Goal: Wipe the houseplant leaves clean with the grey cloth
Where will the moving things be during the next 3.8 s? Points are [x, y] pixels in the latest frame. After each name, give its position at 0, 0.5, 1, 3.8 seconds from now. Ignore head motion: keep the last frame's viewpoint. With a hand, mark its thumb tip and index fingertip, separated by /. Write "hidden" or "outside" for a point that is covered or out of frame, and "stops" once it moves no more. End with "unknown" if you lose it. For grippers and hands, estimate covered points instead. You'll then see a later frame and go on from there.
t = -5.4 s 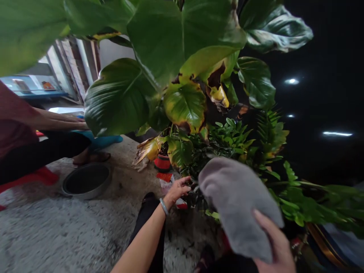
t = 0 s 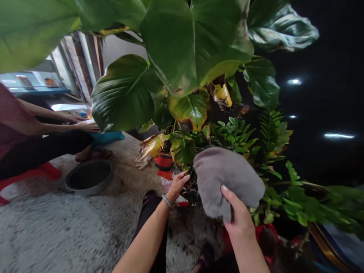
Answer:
grey cloth: [226, 180] [219, 201] [205, 215] [204, 215]
left hand: [192, 176]/[191, 177] [189, 174]/[189, 175] [189, 174]/[185, 179] [195, 180]/[191, 185]
right hand: [219, 186]/[222, 183] [225, 198]/[224, 192] [208, 233]/[216, 219] [209, 219]/[208, 218]

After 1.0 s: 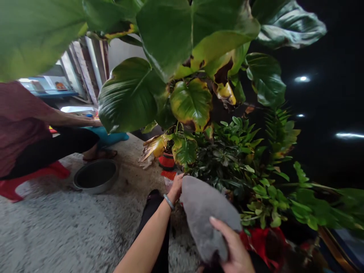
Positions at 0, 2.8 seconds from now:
left hand: [192, 174]/[188, 179] [198, 181]/[194, 185]
right hand: [211, 234]/[220, 220] [213, 220]/[212, 219]

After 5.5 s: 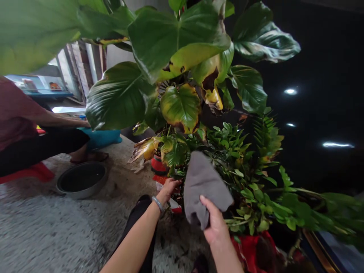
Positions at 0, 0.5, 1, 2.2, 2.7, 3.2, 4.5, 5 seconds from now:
grey cloth: [204, 187] [222, 175] [218, 178] [245, 192] [248, 194] [222, 205] [203, 165] [223, 177]
right hand: [199, 195]/[202, 195] [218, 189]/[222, 185] [216, 193]/[217, 190] [248, 204]/[248, 202] [250, 200]/[246, 196] [228, 213]/[226, 206] [197, 181]/[201, 177] [216, 190]/[216, 183]

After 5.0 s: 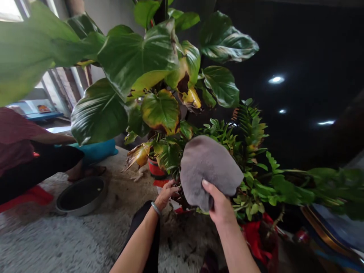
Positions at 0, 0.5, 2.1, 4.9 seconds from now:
grey cloth: [209, 170] [218, 193] [193, 214] hidden
right hand: [202, 182]/[205, 176] [218, 200]/[218, 195] [195, 218]/[195, 218] [276, 185]/[269, 190]

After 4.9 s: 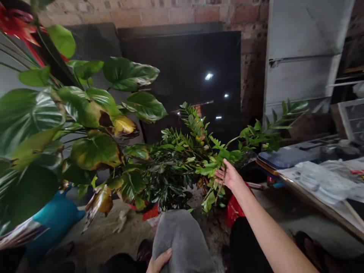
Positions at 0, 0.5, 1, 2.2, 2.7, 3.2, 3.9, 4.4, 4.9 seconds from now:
grey cloth: hidden [177, 201] [200, 220] [185, 230] [183, 227] [174, 212] [167, 237] [170, 232] [165, 202]
right hand: [223, 159]/[221, 166] [210, 183]/[211, 184] [215, 181]/[215, 179] [214, 184]/[214, 184] [215, 184]/[214, 183] [213, 183]/[214, 182] [212, 185]/[214, 183] [207, 184]/[208, 182] [208, 185]/[209, 184]

